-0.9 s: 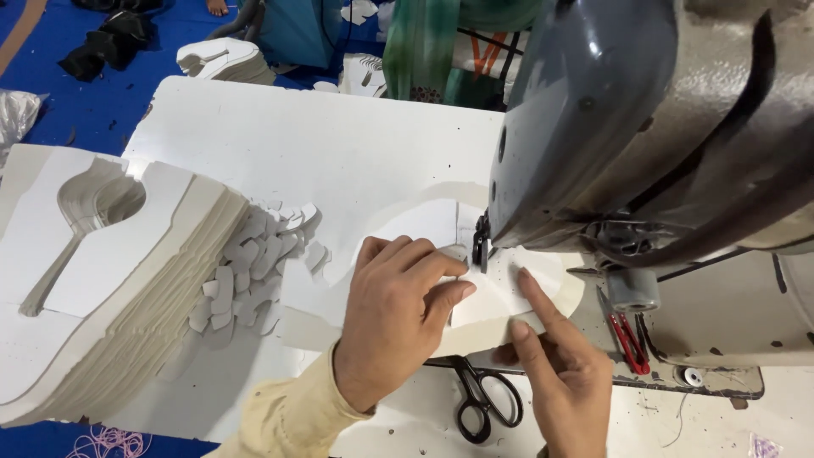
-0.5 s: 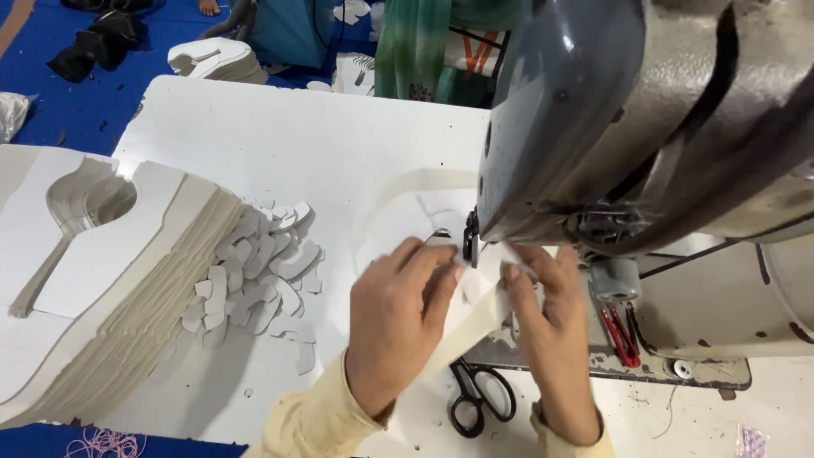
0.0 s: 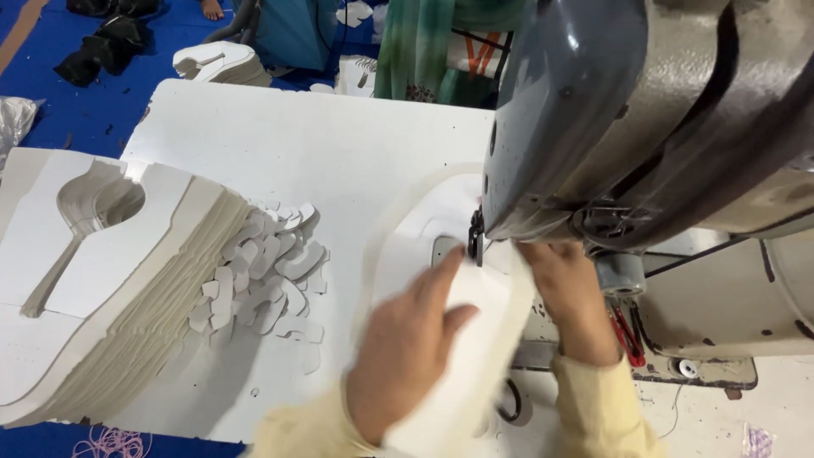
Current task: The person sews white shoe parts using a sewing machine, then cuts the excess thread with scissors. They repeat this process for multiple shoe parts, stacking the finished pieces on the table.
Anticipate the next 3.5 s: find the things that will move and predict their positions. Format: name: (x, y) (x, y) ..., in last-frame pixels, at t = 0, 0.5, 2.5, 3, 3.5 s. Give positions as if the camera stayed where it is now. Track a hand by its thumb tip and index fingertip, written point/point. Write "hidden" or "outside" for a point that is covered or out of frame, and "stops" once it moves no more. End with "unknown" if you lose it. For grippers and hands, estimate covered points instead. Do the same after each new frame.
white shoe upper: (464, 286) (444, 263) (430, 265) stops
white shoe upper: (89, 261) (89, 261) (89, 261) (130, 254) (109, 315)
left hand: (474, 308)/(457, 247) (438, 254)/(441, 212) (83, 287)/outside (81, 283)/(6, 289) (43, 349)/outside
right hand: (512, 243)/(495, 225) (542, 249)/(537, 237) unknown

